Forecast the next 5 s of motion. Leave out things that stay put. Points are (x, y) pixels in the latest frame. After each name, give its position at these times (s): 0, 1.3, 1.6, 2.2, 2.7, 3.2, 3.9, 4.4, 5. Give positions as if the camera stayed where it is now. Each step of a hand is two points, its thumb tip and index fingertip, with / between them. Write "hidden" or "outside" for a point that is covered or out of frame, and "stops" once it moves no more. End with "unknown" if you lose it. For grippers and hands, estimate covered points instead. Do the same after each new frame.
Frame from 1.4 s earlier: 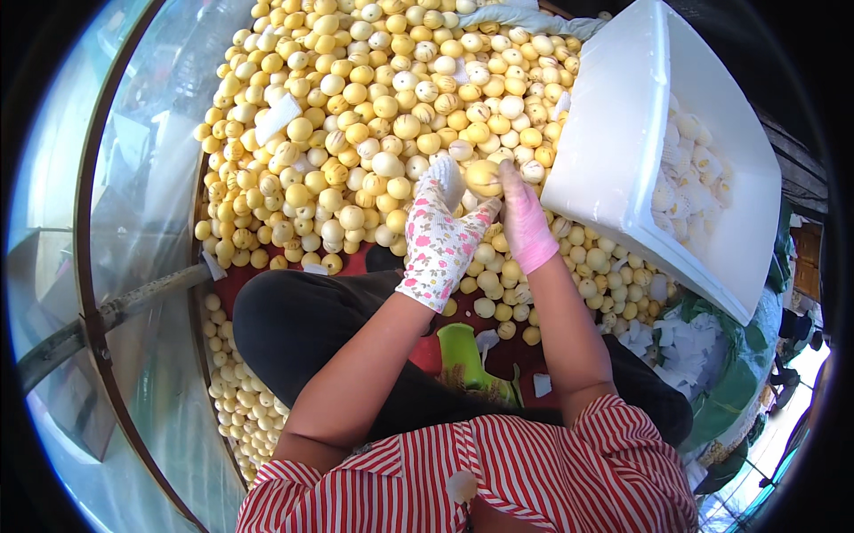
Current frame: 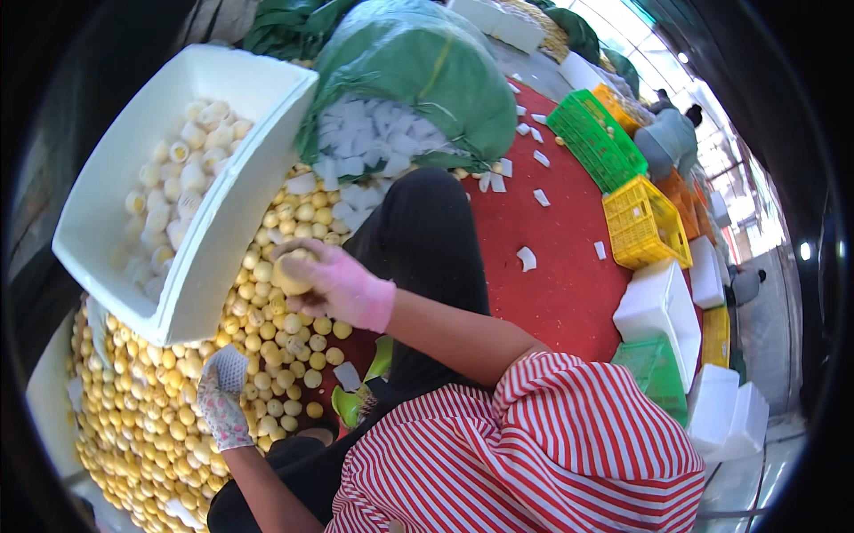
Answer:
green plastic stool: (363, 389) (363, 389) (368, 396) (357, 450) (348, 458) stops
white foam net sleeve: (229, 369) (139, 391) (136, 426) (111, 409) (132, 466) (192, 447) (226, 417) (152, 348) hidden
yellow round fruit: hidden hidden hidden hidden (249, 420) (223, 414) (231, 424) (149, 354) hidden
left hand: (220, 376)/(216, 362) (144, 422)/(128, 403) (146, 455)/(127, 434) (114, 437)/(103, 423) (133, 484)/(122, 472) (202, 444)/(196, 447) (234, 436)/(221, 419) (174, 443)/(134, 442) (162, 449)/(158, 432)
right hand: (284, 258)/(277, 257) (309, 365)/(310, 352) (351, 400)/(375, 385) (355, 470)/(377, 459) (265, 417)/(244, 412) (223, 410)/(216, 405) (235, 404)/(222, 400) (153, 322)/(150, 350) (348, 373)/(357, 349)

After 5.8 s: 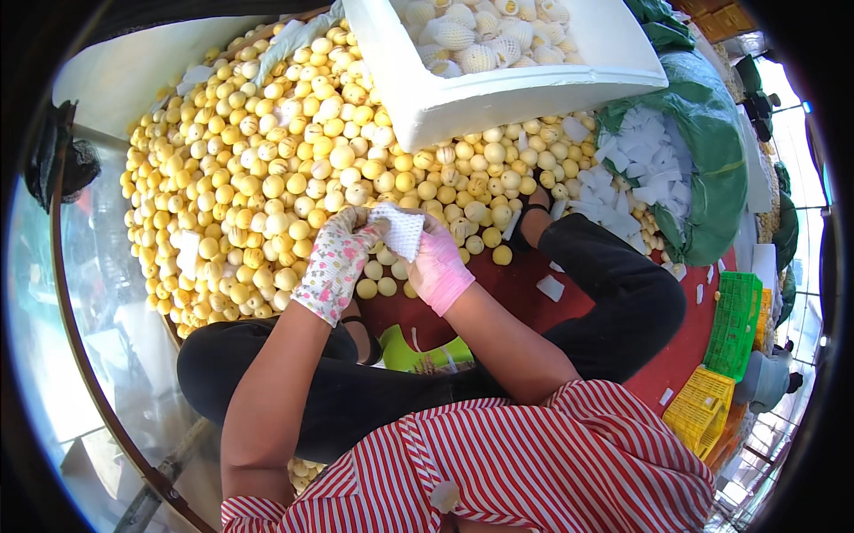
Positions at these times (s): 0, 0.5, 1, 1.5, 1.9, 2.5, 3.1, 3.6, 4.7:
white foam net sleeve: (398, 229) (399, 218) (383, 190) (331, 160) (296, 146) (294, 151) (391, 188) (389, 146) hidden
yellow round fruit: hidden hidden hidden hidden hidden (330, 156) (381, 215) (395, 156) hidden
left hand: (382, 222)/(382, 220) (391, 213)/(395, 214) (401, 199)/(407, 195) (357, 168)/(359, 168) (322, 158)/(320, 154) (340, 184)/(309, 145) (372, 229)/(386, 171) (391, 188)/(355, 115) (417, 189)/(400, 165)
right hand: (395, 218)/(398, 206) (394, 221)/(390, 206) (352, 176)/(358, 164) (352, 114)/(358, 88) (352, 106)/(362, 88) (338, 156)/(335, 140) (412, 183)/(370, 186) (422, 116)/(382, 124) (568, 189)/(572, 179)

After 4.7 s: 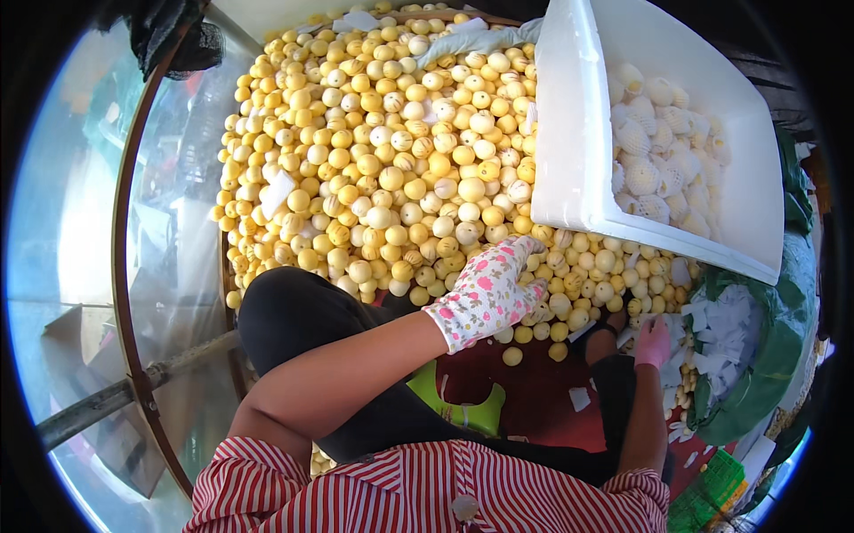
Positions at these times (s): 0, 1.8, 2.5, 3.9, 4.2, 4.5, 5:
white foam net sleeve: hidden (460, 268) (396, 225) (540, 181) hidden hidden hidden
yellow round fruit: hidden hidden (399, 251) (549, 174) hidden hidden hidden
left hand: (539, 284)/(534, 247) (308, 80)/(290, 71) (392, 246)/(380, 224) (424, 174)/(427, 169) (457, 126)/(463, 101) (460, 119)/(464, 116) (419, 188)/(413, 176)
right hand: (646, 325)/(653, 317) (466, 276)/(463, 276) (388, 272)/(401, 233) (518, 193)/(562, 134) (641, 187)/(658, 141) (712, 241)/(719, 226) (683, 300)/(700, 311)

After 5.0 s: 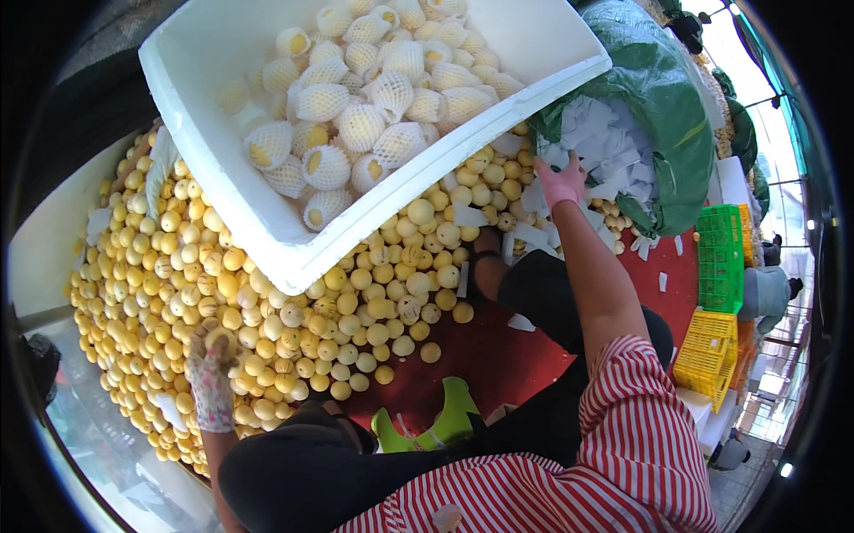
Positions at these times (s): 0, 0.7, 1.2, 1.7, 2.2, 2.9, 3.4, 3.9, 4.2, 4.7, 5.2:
yellow round fruit: (220, 346) (386, 402) (377, 408) (386, 420) (430, 414) (433, 245) (405, 74) hidden hidden hidden hidden
white foam net sleeve: hidden (390, 339) (390, 380) (395, 399) (405, 409) (433, 245) (405, 74) hidden hidden hidden hidden
white foam net sleeve: hidden hidden hidden hidden hidden hidden (471, 278) (484, 204) (376, 339) (354, 379) (297, 405)
left hand: (219, 339)/(214, 325) (412, 421)/(379, 351) (406, 429)/(356, 377) (403, 441)/(353, 369) (372, 388)/(404, 378) (404, 439)/(392, 415) (392, 418)/(387, 394) (380, 402)/(370, 380) (358, 371)/(330, 350) (348, 396)/(334, 378) (222, 381)/(219, 343)
right hand: (544, 162)/(572, 154) (411, 375)/(414, 351) (415, 423)/(411, 397) (417, 454)/(406, 420) (450, 465)/(421, 439) (437, 293)/(425, 217) (523, 76)/(504, 61) (479, 208)/(486, 182) (383, 336)/(390, 296) (377, 346)/(375, 333) (309, 405)/(301, 396)

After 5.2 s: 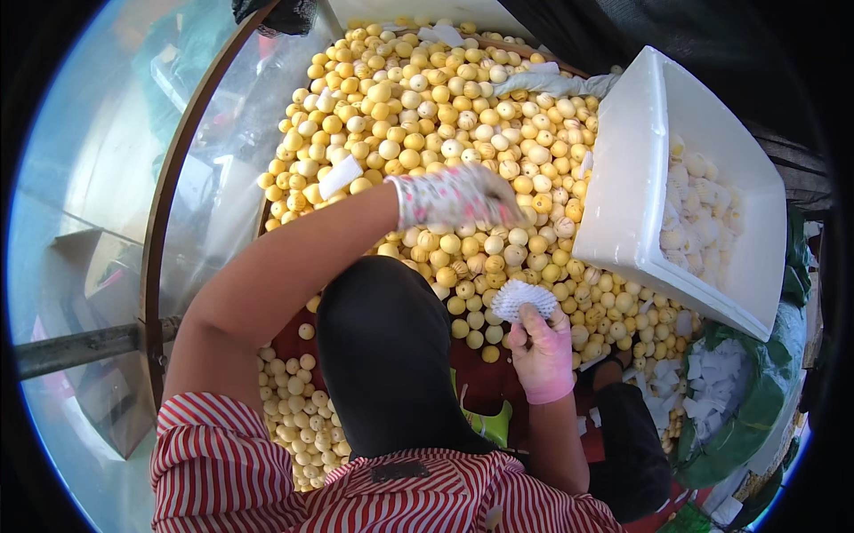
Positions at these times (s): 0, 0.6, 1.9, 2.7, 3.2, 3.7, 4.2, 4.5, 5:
white foam net sleeve: (523, 301) (522, 295) (523, 237) hidden hidden hidden hidden hidden hidden
white foam net sleeve: hidden hidden hidden hidden (565, 337) (505, 278) (483, 288) (495, 256) (487, 269)
yellow round fruit: hidden hidden hidden hidden hidden hidden hidden (419, 150) (476, 273)
left hand: (514, 232)/(517, 213) (427, 157)/(422, 140) (497, 262)/(499, 245) (493, 274)/(495, 267) (518, 302)/(523, 286) (494, 272)/(491, 269) (421, 164)/(420, 144) (427, 164)/(422, 144) (468, 268)/(470, 255)
right hand: (526, 310)/(529, 300) (521, 301)/(520, 297) (510, 255)/(544, 231) (632, 385)/(648, 379) (576, 336)/(589, 326) (491, 283)/(493, 278) (484, 286)/(482, 287) (493, 265)/(493, 259) (468, 282)/(476, 262)

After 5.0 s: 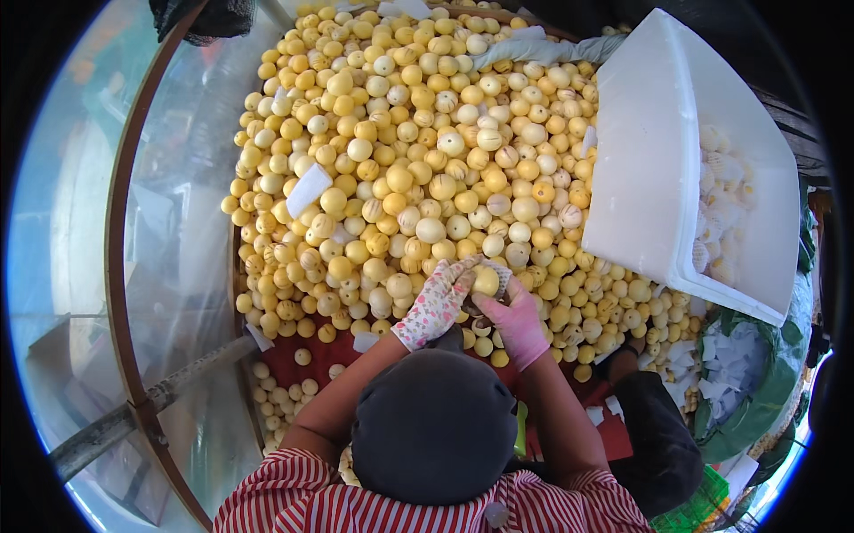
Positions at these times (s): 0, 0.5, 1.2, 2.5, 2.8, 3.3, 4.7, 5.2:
white foam net sleeve: (496, 276) (479, 280) (721, 196) hidden hidden hidden hidden hidden
yellow round fruit: (484, 281) (493, 290) (725, 196) hidden hidden hidden hidden hidden
yellow round fruit: hidden hidden hidden (359, 156) (422, 207) (620, 383) (605, 386) (599, 408)
white foam net sleeve: hidden hidden hidden hidden hidden (635, 360) (626, 387) (591, 392)
left hand: (475, 276)/(476, 258) (472, 274)/(487, 267) (385, 119)/(369, 104) (358, 173)/(355, 148) (432, 234)/(423, 199) (627, 393)/(617, 345) (600, 401)/(615, 356) (581, 388)/(587, 356)
right hand: (477, 296)/(483, 268) (497, 308)/(491, 280) (740, 244)/(765, 214) (677, 382)/(681, 380) (637, 359)/(643, 360) (640, 376)/(653, 366) (615, 409)/(610, 386) (615, 447)/(599, 411)

